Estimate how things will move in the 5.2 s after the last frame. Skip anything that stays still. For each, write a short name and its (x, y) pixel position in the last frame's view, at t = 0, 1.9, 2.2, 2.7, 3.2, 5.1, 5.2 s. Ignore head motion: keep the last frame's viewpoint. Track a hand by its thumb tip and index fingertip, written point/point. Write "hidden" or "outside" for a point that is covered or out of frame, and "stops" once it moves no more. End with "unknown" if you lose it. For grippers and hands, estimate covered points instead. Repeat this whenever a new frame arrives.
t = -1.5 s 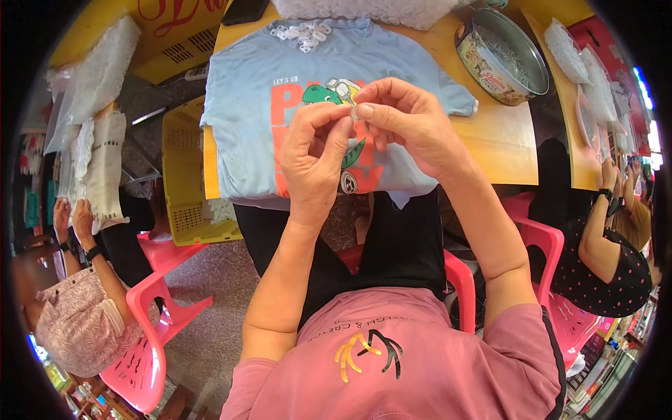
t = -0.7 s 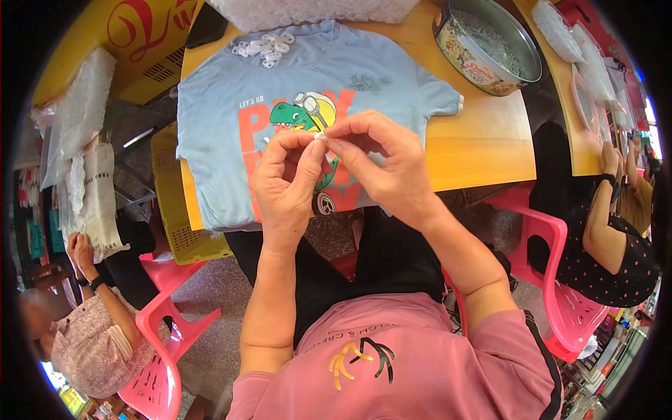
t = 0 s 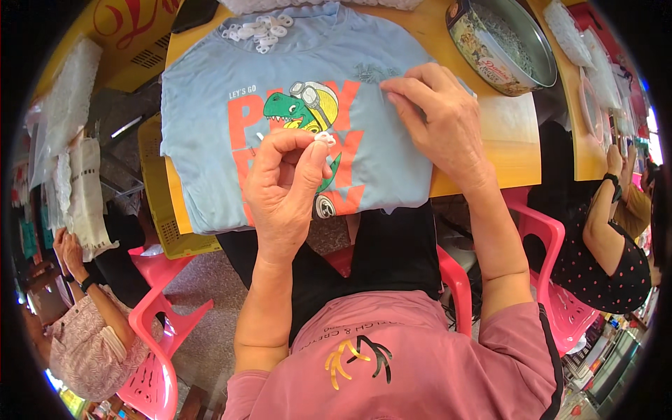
right hand: (404, 95)/(400, 86) (346, 114)/(342, 120) (341, 117)/(340, 119) (342, 117)/(344, 116) (341, 117)/(340, 118) stops

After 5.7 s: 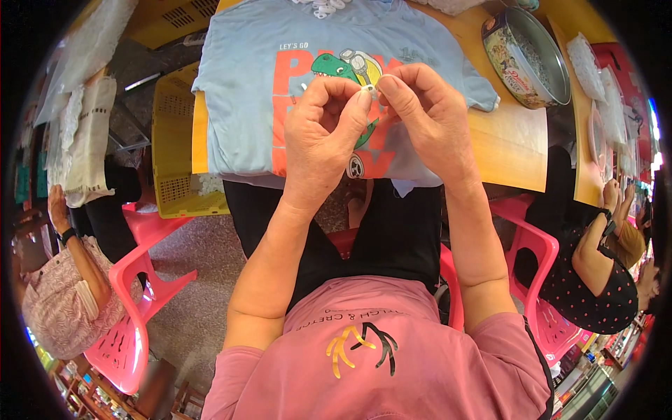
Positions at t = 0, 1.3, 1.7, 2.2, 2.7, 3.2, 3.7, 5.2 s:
small white plastic clip half: (369, 90) (366, 85) (368, 89) (370, 91) (368, 89) (367, 88) (363, 92) (351, 79)
left hand: (367, 97)/(363, 96) (365, 91)/(361, 91) (367, 96)/(362, 97) (371, 98)/(365, 98) (367, 94)/(363, 95) (365, 94)/(364, 95) (365, 97)/(363, 97) (350, 86)/(348, 87)
right hand: (385, 85)/(382, 86) (390, 79)/(382, 85) (391, 85)/(392, 86) (383, 94)/(387, 93) (386, 93)/(388, 94) (387, 90)/(389, 90) (376, 93)/(377, 91) (395, 52)/(380, 48)

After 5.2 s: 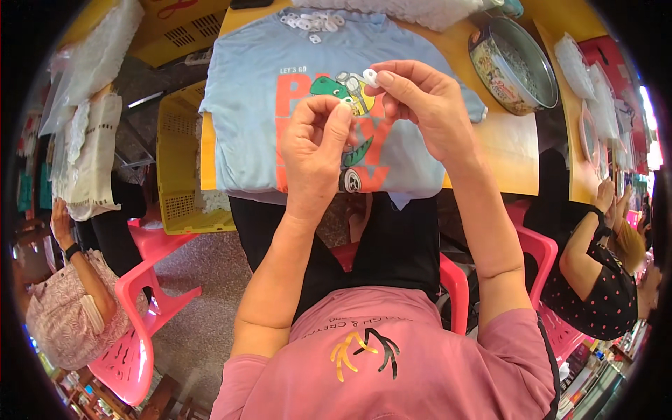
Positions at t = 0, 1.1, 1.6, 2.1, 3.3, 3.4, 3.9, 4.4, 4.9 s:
small white plastic clip half: (371, 78) (380, 95) (372, 99) (372, 98) (373, 96) (373, 97) (369, 97) stops
right hand: (386, 74)/(372, 71) (391, 98)/(379, 86) (385, 99)/(371, 88) (384, 102)/(374, 87) (384, 100)/(374, 86) (384, 100)/(374, 86) (379, 102)/(371, 87) stops

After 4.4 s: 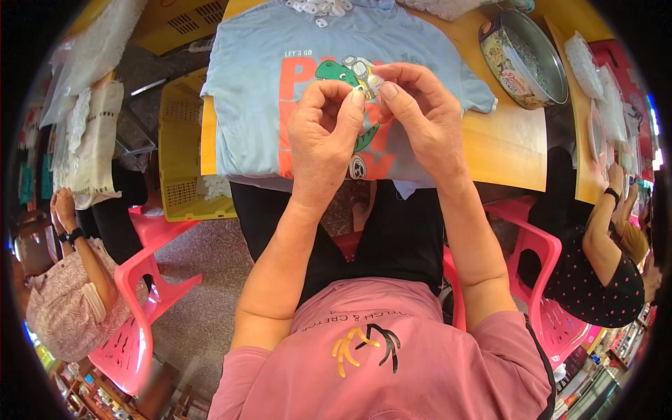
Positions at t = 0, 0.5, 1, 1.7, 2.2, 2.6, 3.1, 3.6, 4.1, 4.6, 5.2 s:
right hand: (387, 89)/(378, 73) (387, 87)/(377, 74) (389, 84)/(377, 71) (396, 80)/(378, 70) (392, 82)/(380, 69) (386, 85)/(376, 70) (380, 93)/(372, 78) (379, 85)/(377, 65) (380, 82)/(376, 65) (373, 88)/(371, 70) (379, 91)/(374, 76)

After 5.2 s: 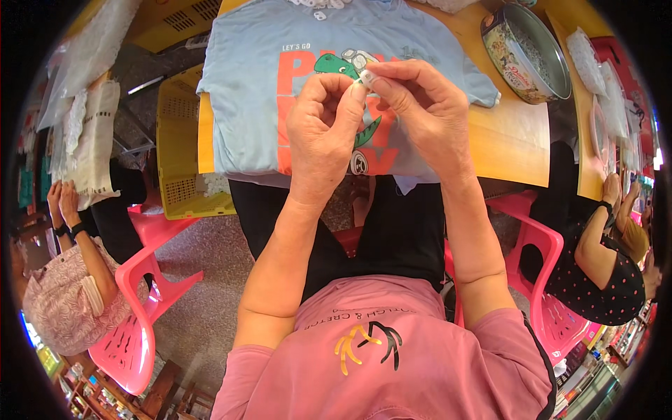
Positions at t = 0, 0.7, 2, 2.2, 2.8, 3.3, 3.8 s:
small white plastic clip half: (358, 83) (357, 88) (348, 129) (343, 127) hidden hidden hidden
small white plastic clip half: (368, 78) (366, 82) (349, 119) (346, 123) hidden hidden hidden
left hand: (361, 88)/(356, 90) (354, 92)/(354, 88) (369, 151)/(372, 94) (369, 154)/(371, 98) (301, 74)/(316, 46) (352, 89)/(367, 69) (350, 90)/(364, 72)
right hand: (379, 84)/(373, 69) (383, 85)/(369, 66) (375, 124)/(361, 115) (367, 124)/(357, 114) outside (329, 13)/(334, 9) (331, 17)/(330, 10)

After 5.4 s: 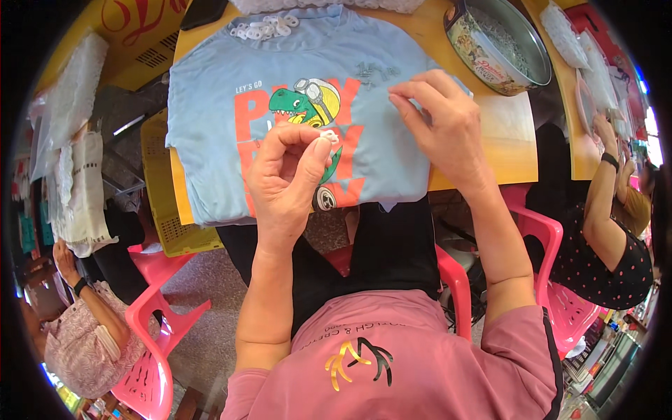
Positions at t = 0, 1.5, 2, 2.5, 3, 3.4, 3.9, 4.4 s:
small white plastic clip half: (329, 138) (321, 127) (315, 120) (315, 119) (308, 118) (304, 115) (300, 114) (307, 121)
small metal wire spring: hidden (363, 98) (323, 120) (324, 120) (317, 122) (310, 113) (313, 111) (314, 121)
left hand: (323, 145)/(321, 137) (316, 135)/(314, 127) (308, 128)/(308, 121) (306, 127)/(307, 121) (304, 126)/(303, 121) (302, 125)/(301, 120) (294, 121)/(296, 116) (305, 130)/(306, 126)
right hand: (398, 104)/(397, 96) (372, 105)/(370, 94) (340, 106)/(327, 103) (337, 108)/(327, 107) (328, 112)/(324, 113) (319, 113)/(316, 113) (325, 112)/(322, 99) (322, 120)/(324, 121)

